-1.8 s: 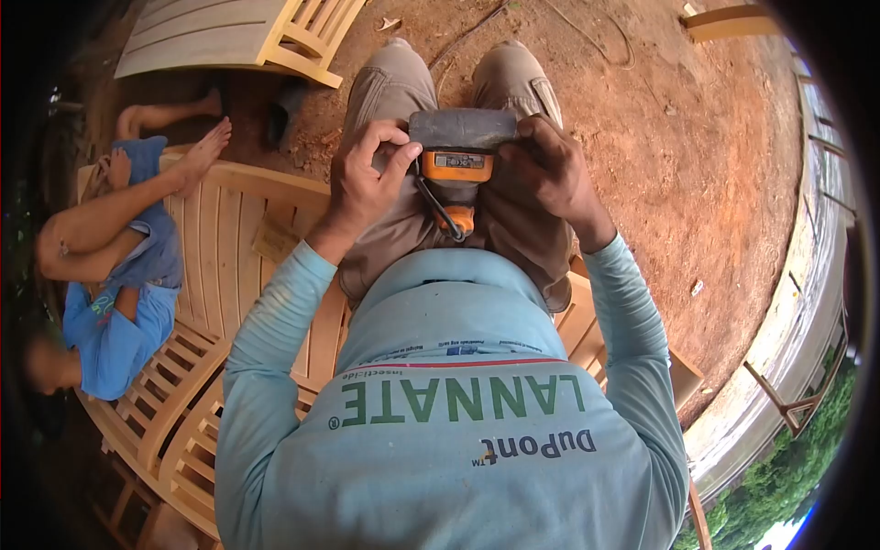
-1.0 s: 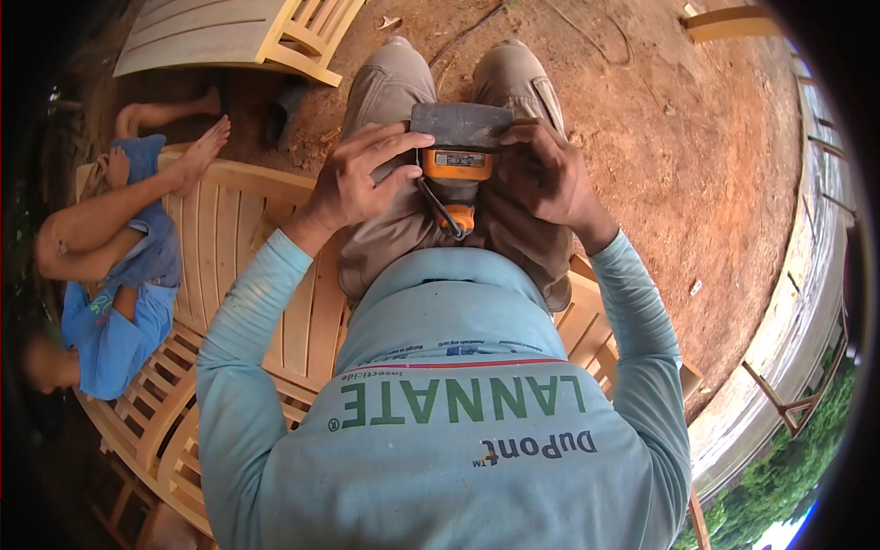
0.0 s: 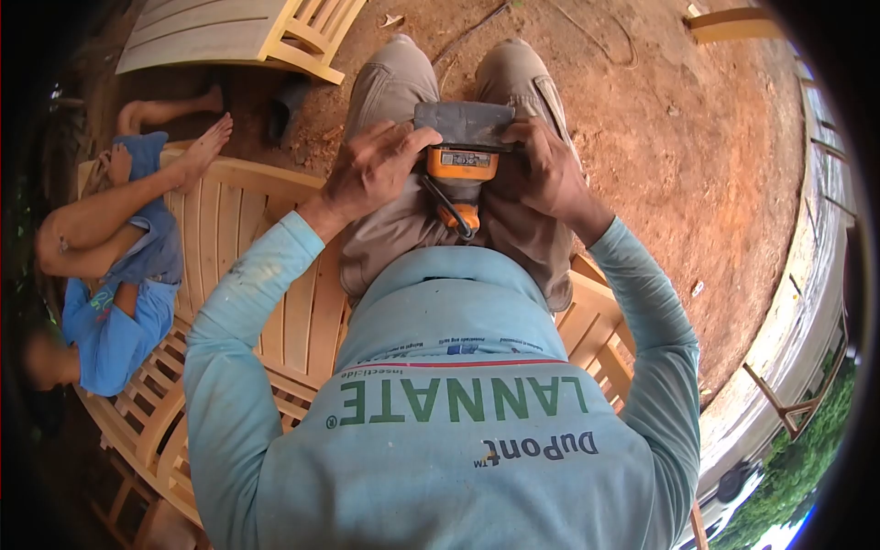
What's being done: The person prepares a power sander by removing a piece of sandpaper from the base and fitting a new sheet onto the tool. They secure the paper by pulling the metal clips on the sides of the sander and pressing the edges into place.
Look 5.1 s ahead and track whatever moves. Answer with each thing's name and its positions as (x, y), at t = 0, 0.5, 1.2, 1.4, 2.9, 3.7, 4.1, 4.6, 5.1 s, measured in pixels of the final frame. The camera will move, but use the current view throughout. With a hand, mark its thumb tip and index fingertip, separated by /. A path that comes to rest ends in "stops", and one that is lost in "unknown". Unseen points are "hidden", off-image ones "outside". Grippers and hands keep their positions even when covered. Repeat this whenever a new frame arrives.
orange and grey power sander: (461, 176) (459, 174) (458, 172) (454, 182) (452, 159) (464, 108) (463, 166) (465, 154) (463, 152)
dark grey sandpaper sheet: (465, 122) (462, 126) (475, 133) (471, 139) (458, 139) (483, 153) (481, 219) (465, 203) (472, 199)
left hand: (407, 150)/(433, 132) (397, 104)/(404, 113) (470, 116)/(425, 88) (487, 124)/(461, 107) (473, 112)/(451, 93) (472, 153)/(452, 145) (467, 226)/(457, 216) (443, 184)/(429, 164) (450, 201)/(455, 181)
right hand: (511, 164)/(507, 135) (524, 139)/(519, 125) (500, 141)/(495, 125) (498, 160)/(497, 134) (475, 155)/(493, 122) (471, 178)/(505, 138) (490, 229)/(505, 197) (498, 193)/(507, 190) (498, 187)/(504, 188)

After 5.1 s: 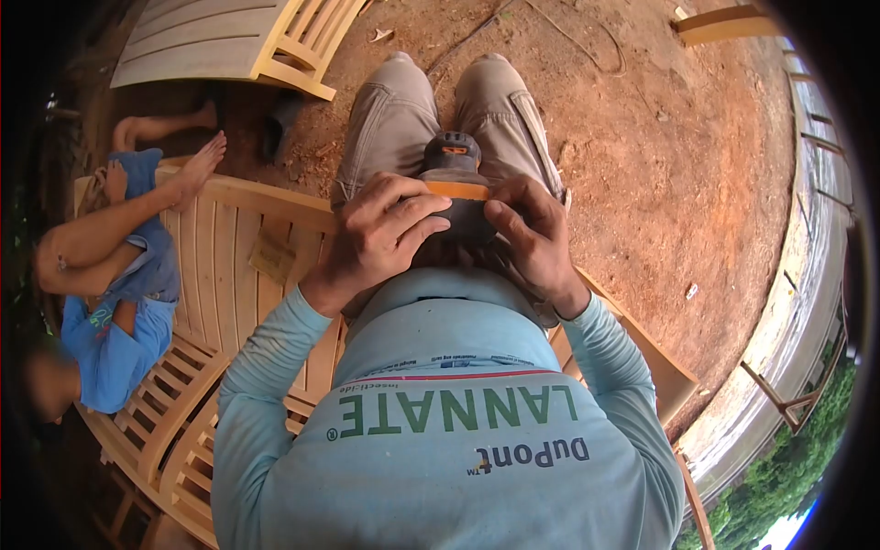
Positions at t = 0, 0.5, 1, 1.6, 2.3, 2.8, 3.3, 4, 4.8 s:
orange and grey power sander: (452, 173) (448, 170) (448, 172) (448, 165) (447, 146) (445, 147) (440, 157) (445, 144) (437, 142)
dark grey sandpaper sheet: (462, 220) (450, 234) (448, 227) (449, 223) (455, 222) (452, 205) (449, 207) (452, 205) (448, 200)
left hand: (441, 222)/(446, 203) (388, 217)/(391, 207) (412, 225)/(402, 206) (412, 212)/(400, 190) (410, 204)/(402, 188) (404, 159)/(397, 202) (415, 138)/(418, 180) (429, 140)/(400, 165) (402, 190)/(396, 156)
right hand: (488, 207)/(494, 207) (513, 238)/(507, 231) (494, 225)/(491, 201) (491, 218)/(494, 188) (515, 183)/(495, 175) (481, 145)/(496, 186) (460, 144)/(473, 186) (472, 147)/(489, 156) (501, 194)/(502, 173)

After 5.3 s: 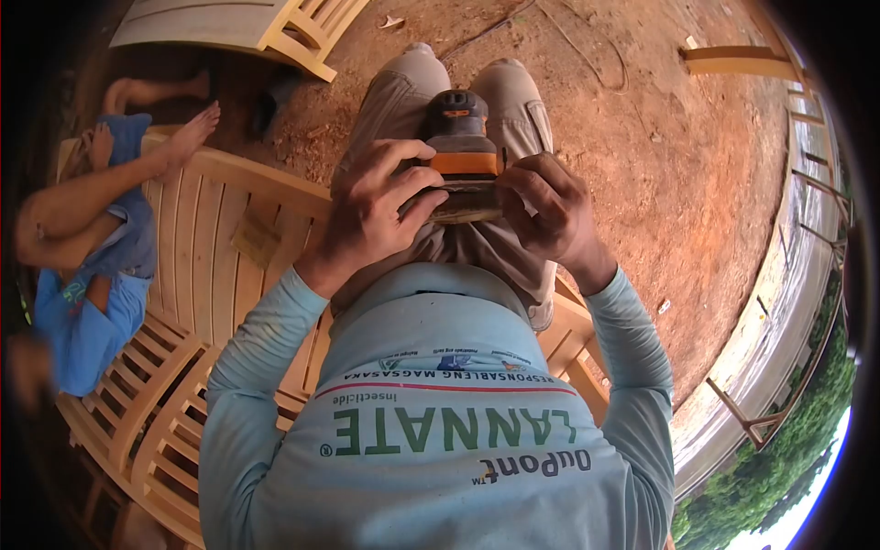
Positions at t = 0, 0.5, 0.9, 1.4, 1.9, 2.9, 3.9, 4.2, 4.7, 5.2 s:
orange and grey power sander: (459, 143) (459, 144) (458, 142) (456, 143) (456, 143) (466, 127) (472, 126) stops
dark grey sandpaper sheet: (466, 205) (460, 208) (462, 209) (458, 208) (456, 217) (474, 176) (491, 173) (493, 174) (502, 178) (504, 180)
thin torn strip of sandpaper: hidden hidden (474, 196) (537, 194) (670, 121) stops
left hand: (436, 195)/(435, 181) (434, 196)/(435, 180) (431, 197)/(434, 180) (405, 227)/(404, 198) (411, 220)/(417, 201) (430, 172)/(426, 166) (455, 184)/(476, 165) (456, 183)/(472, 164) (468, 190)/(489, 177) (474, 196)/(491, 178)
right hand: (502, 190)/(503, 181) (497, 201)/(491, 195) (508, 208)/(508, 201) (553, 207)/(557, 178) (498, 220)/(494, 206) (506, 179)/(518, 177) (511, 173)/(517, 182) (511, 179)/(520, 185) stops

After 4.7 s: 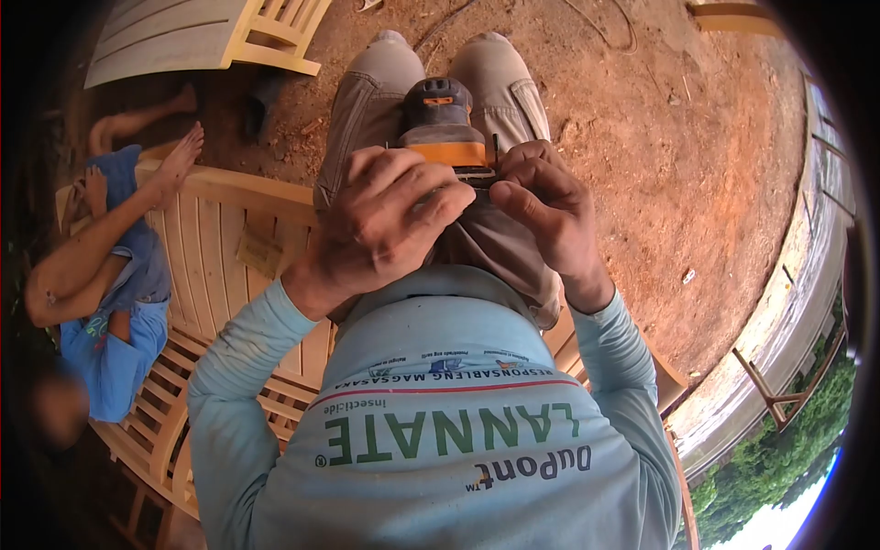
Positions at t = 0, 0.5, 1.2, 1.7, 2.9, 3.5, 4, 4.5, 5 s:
left hand: (444, 208)/(462, 197) (451, 216)/(463, 199) (465, 207)/(474, 179) (455, 198)/(468, 178) (449, 193)/(458, 180) (462, 195)/(461, 183) (452, 186)/(455, 177) (457, 189)/(459, 176) (449, 188)/(457, 174)
right hand: (493, 195)/(501, 194) (499, 191)/(503, 195) (499, 172)/(495, 175) (505, 190)/(512, 162) (487, 198)/(489, 176) (491, 191)/(495, 175) (482, 189)/(494, 175) (485, 187)/(501, 169) (481, 193)/(487, 173)

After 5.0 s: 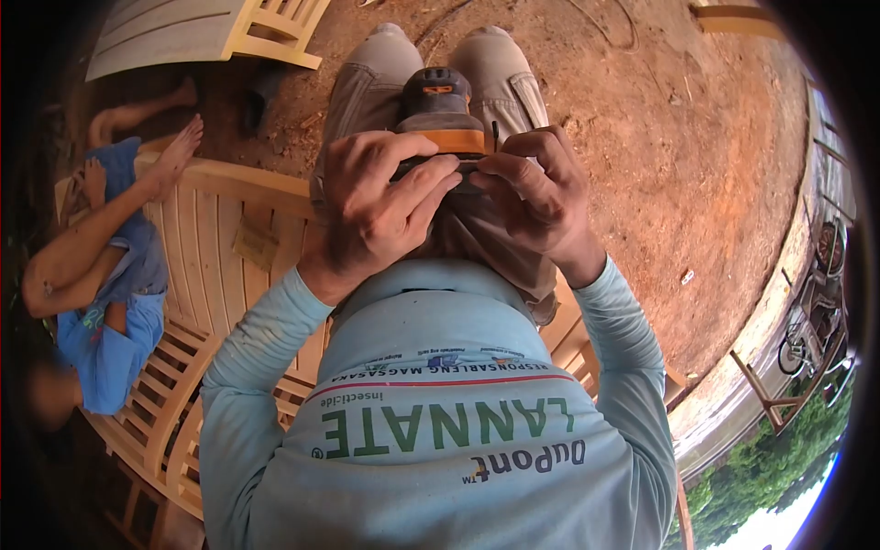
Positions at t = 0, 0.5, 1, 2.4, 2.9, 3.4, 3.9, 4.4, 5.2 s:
dark grey sandpaper sheet: (466, 172) (452, 178) (447, 180) (420, 180) (407, 176) (400, 175) (404, 187) (408, 184) (432, 187)
left hand: (445, 177)/(454, 162) (427, 181)/(426, 167) (426, 186)/(428, 173) (397, 180)/(395, 167) (399, 178)/(397, 164) (376, 172)/(366, 158) (401, 184)/(398, 163) (399, 180)/(396, 162) (421, 176)/(427, 158)
right hand: (479, 183)/(484, 162) (474, 185)/(469, 164) (476, 198)/(461, 174) (460, 194)/(445, 164) (456, 221)/(440, 167) (455, 218)/(450, 173) (448, 211)/(433, 161) (440, 206)/(422, 167) (462, 210)/(449, 163)

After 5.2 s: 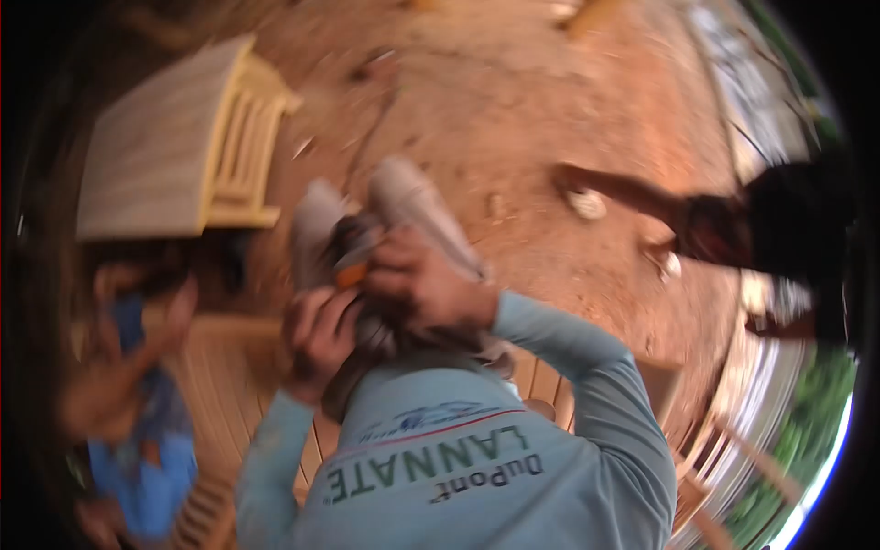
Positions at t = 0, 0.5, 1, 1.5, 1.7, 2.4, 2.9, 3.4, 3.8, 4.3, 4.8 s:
left hand: (356, 303)/(353, 290) (352, 312)/(343, 300) (353, 316)/(345, 304) (351, 315)/(342, 307) (348, 312)/(340, 305) (345, 307)/(340, 300) (336, 306)/(335, 295) (338, 302)/(333, 296) (337, 298)/(332, 292) stops
right hand: (393, 317)/(368, 289) (372, 300)/(365, 288) (379, 300)/(369, 290) (375, 299)/(368, 290) (370, 296)/(365, 289) (370, 303)/(359, 291) (388, 310)/(362, 296) (386, 309)/(363, 296) (363, 305)/(357, 293) stops

